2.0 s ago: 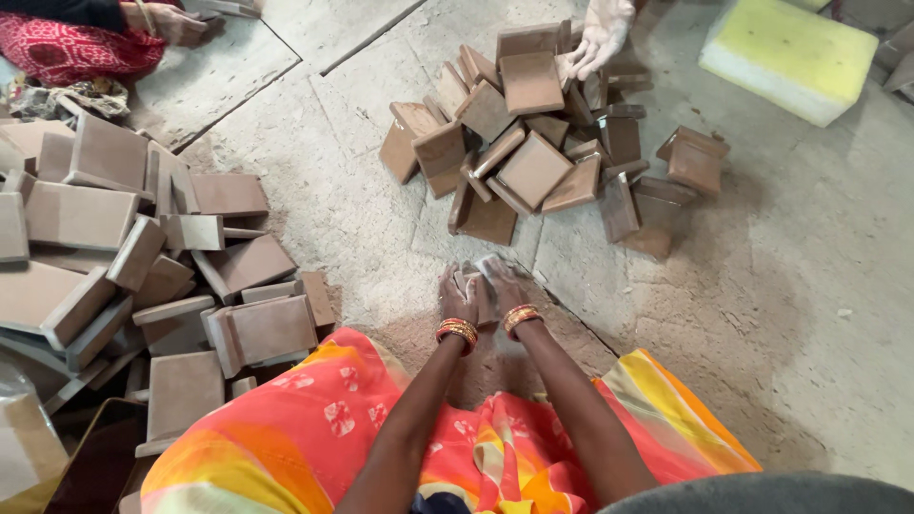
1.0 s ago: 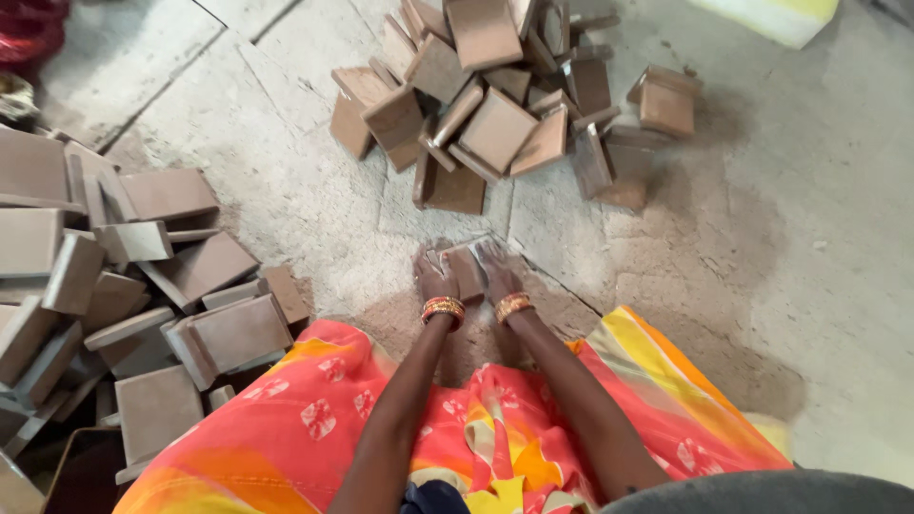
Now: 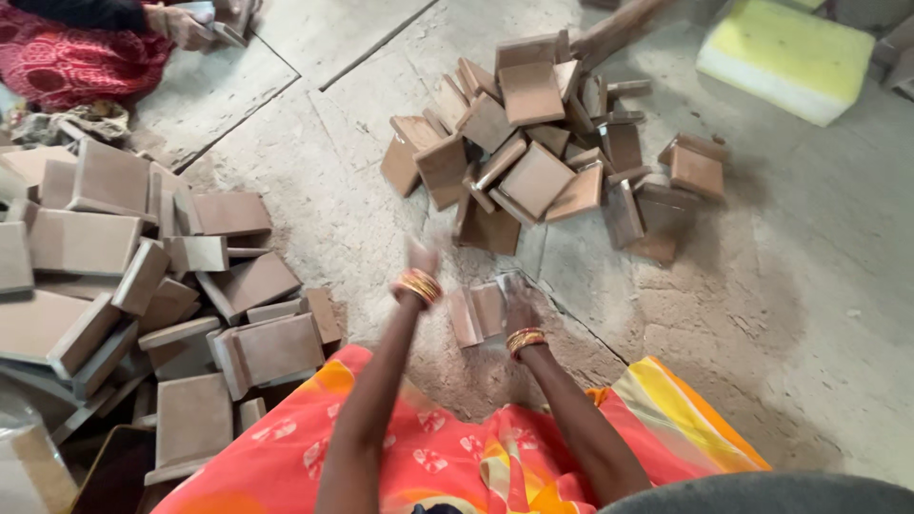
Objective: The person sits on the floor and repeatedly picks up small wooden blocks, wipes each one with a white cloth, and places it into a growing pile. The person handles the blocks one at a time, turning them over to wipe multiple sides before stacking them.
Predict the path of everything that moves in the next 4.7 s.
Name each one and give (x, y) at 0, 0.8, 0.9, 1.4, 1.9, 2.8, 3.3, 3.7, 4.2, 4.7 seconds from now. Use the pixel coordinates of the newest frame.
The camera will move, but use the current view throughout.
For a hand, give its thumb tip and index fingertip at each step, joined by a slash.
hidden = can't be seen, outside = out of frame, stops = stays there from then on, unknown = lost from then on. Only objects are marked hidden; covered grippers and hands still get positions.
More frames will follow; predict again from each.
small brown wooden block with a lip: (481, 313) (496, 305) (494, 304) (492, 302) (493, 304) (485, 279) (489, 285) (493, 277) (494, 278) (481, 292)
white cloth-like sanding sheet: (507, 287) (520, 319) (516, 302) (516, 317) (520, 300) (444, 269) (432, 278) (356, 226) (411, 239) (496, 291)
left hand: (432, 215)/(400, 210) (480, 288)/(463, 279) (477, 285)/(462, 278) (475, 286)/(458, 274) (493, 293)/(479, 285) (492, 318)/(488, 316) (505, 322)/(498, 318) (511, 313)/(502, 306) (505, 300)/(491, 290) (505, 310)/(484, 277)
right hand: (512, 301)/(502, 271) (530, 336)/(516, 300) (517, 309)/(508, 279) (516, 337)/(516, 304) (524, 308)/(523, 299) (458, 295)/(445, 260) (433, 295)/(424, 259) (382, 267)/(349, 196) (426, 261)/(414, 224) (512, 330)/(501, 290)

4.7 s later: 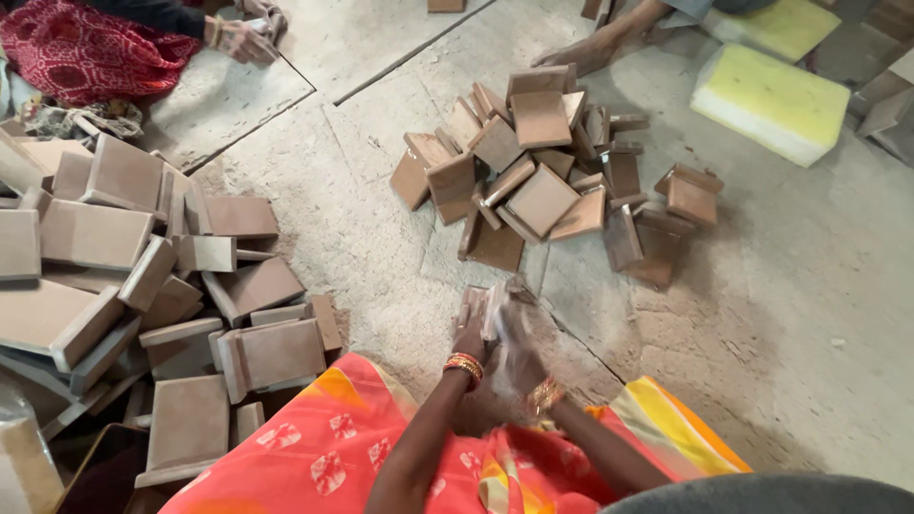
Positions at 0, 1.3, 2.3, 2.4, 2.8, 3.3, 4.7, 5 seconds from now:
white cloth-like sanding sheet: (497, 307) (493, 337) (495, 321) (495, 298) (496, 336) (534, 271) (483, 291) (505, 289)
left hand: (504, 328)/(483, 294) (498, 337)/(477, 306) (497, 341)/(477, 298) (498, 338)/(477, 299) (498, 339)/(483, 299) (463, 311)/(472, 278) (456, 326)/(436, 291) (460, 334)/(438, 296)
right hand: (511, 346)/(502, 306) (502, 351)/(486, 328) (514, 349)/(497, 305) (517, 336)/(496, 294) (509, 362)/(496, 324) (537, 296)/(526, 254) (483, 311)/(477, 278) (500, 299)/(494, 269)

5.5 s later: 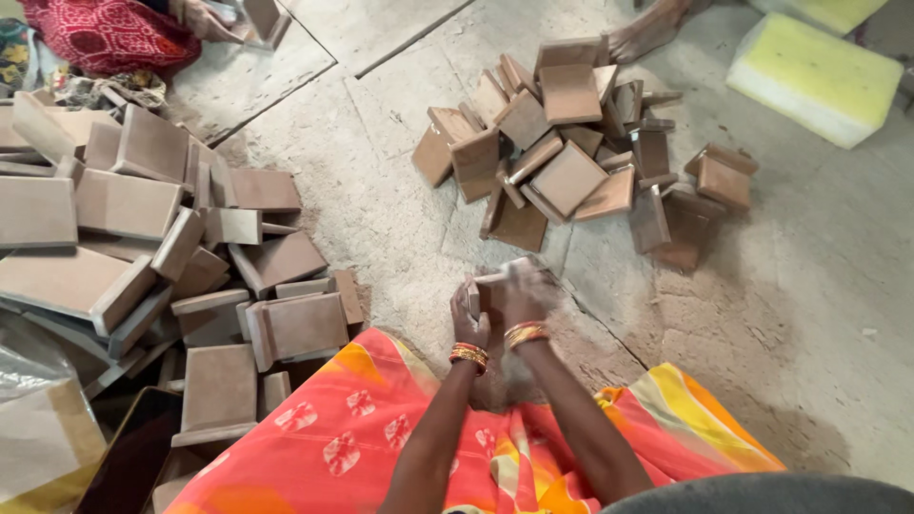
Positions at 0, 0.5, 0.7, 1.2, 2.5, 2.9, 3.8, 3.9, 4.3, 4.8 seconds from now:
small brown wooden block with a lip: (491, 294) (503, 292) (496, 291) (490, 291) (490, 299) (485, 298) (466, 290) stops
white cloth-like sanding sheet: (520, 270) (494, 274) (527, 267) (513, 301) (515, 276) (503, 277) (496, 315) (493, 311) (492, 274) (492, 272)
left hand: (482, 309)/(462, 273) (484, 307)/(462, 271) (482, 302)/(461, 266) (473, 287)/(445, 259) (473, 313)/(460, 277) (474, 307)/(460, 272) (451, 274)/(427, 285) (451, 272)/(426, 287) (454, 271)/(431, 287) (457, 270)/(434, 284)
right hand: (513, 279)/(507, 258) (490, 287)/(488, 269) (513, 277)/(505, 255) (518, 311)/(512, 283) (516, 294)/(508, 266) (504, 278)/(494, 255) (513, 332)/(490, 303) (500, 331)/(486, 306) (497, 292)/(477, 275) (496, 286)/(478, 273)

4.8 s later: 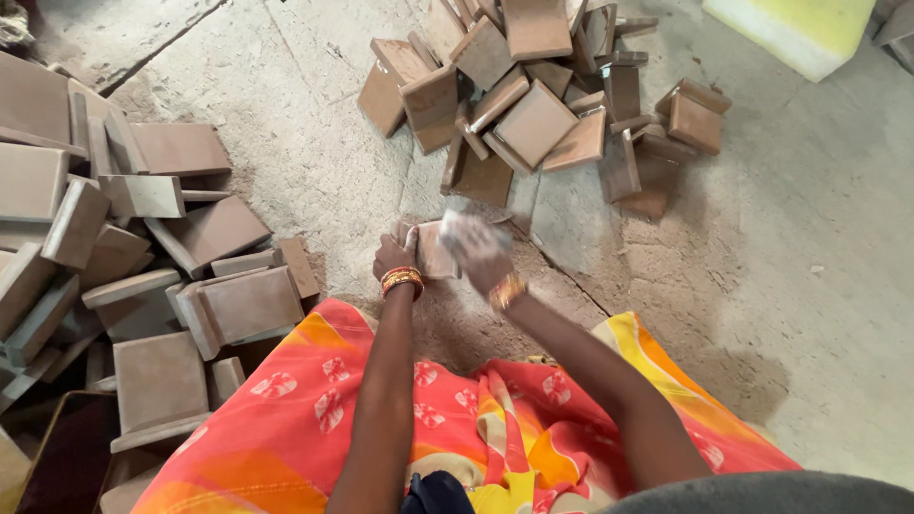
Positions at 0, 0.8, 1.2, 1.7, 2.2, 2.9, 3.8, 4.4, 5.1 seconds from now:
small brown wooden block with a lip: (434, 250) (438, 246) (443, 246) (441, 246) (453, 248) (460, 249) (462, 252) (459, 252) (447, 250)
white cloth-like sanding sheet: (456, 228) (458, 227) (460, 257) (510, 243) (485, 264) (492, 233) (488, 280) (484, 282) (477, 231)
left hand: (418, 226)/(395, 243) (421, 221)/(397, 237) (426, 219)/(404, 231) (421, 222)/(400, 237) (431, 224)/(409, 229) (444, 229)/(423, 217) (442, 228)/(423, 219) (438, 230)/(421, 222) (430, 224)/(405, 220)
right hand: (461, 243)/(441, 231) (468, 246)/(446, 231) (473, 265)/(451, 254) (525, 273)/(509, 237) (495, 284)/(478, 261) (487, 244)/(482, 217) (485, 283)/(488, 252) (485, 289)/(484, 258) (490, 247)/(467, 217)

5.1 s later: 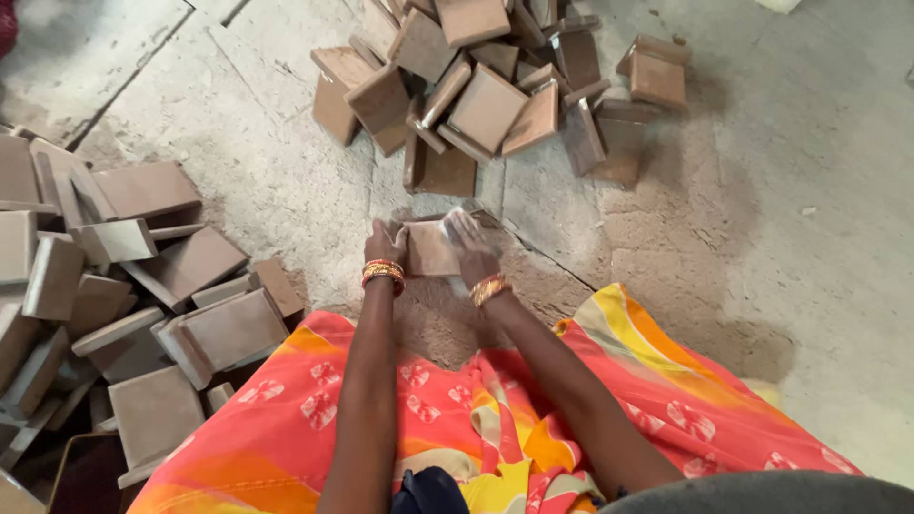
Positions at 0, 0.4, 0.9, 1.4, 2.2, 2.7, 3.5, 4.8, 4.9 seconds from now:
white cloth-like sanding sheet: (454, 224) (445, 263) (444, 266) (446, 270) (478, 227) (464, 232) (425, 232) (453, 255) (455, 249)
left hand: (408, 224)/(383, 223) (404, 221)/(381, 220) (400, 222)/(382, 232) (396, 223)/(384, 230) (420, 248)/(395, 260) (403, 241)/(380, 229) (395, 228)/(384, 217) (409, 227)/(387, 223) (407, 225)/(389, 223)
right hand: (470, 238)/(442, 212) (453, 271)/(431, 257) (465, 275)/(433, 251) (460, 280)/(436, 249) (478, 248)/(468, 220) (489, 252)/(460, 215) (419, 272)/(406, 231) (454, 275)/(440, 235) (457, 267)/(443, 229)

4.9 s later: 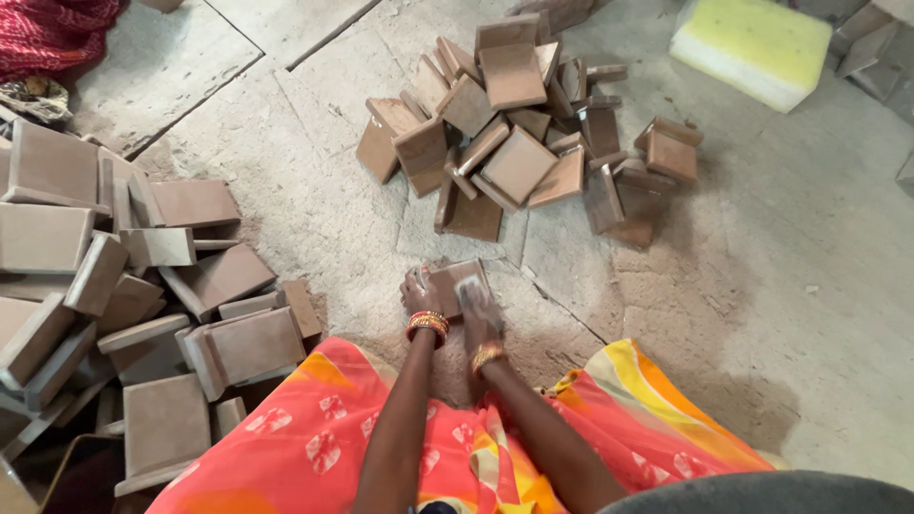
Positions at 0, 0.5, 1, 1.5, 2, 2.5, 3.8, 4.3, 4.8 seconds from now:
small brown wooden block with a lip: (456, 288) (458, 287) (456, 288) (454, 290) (452, 290) (459, 300) (471, 314) stops
white cloth-like sanding sheet: (470, 291) (461, 312) (466, 306) (487, 298) (483, 293) (483, 262) (441, 333) (436, 318) (432, 301)
left hand: (428, 263)/(409, 260) (425, 263)/(412, 261) (423, 264)/(411, 264) (427, 268)/(410, 266) (438, 290)/(413, 269) (449, 319)/(429, 293) (458, 319)/(441, 278) (458, 314)/(446, 276) (457, 309)/(452, 277)
right hand: (470, 309)/(461, 271) (456, 332)/(459, 297) (470, 324)/(457, 289) (494, 310)/(480, 279) (492, 314)/(478, 276) (483, 282)/(464, 255) (445, 350)/(440, 318) (442, 345)/(439, 316) (431, 327)/(431, 297)

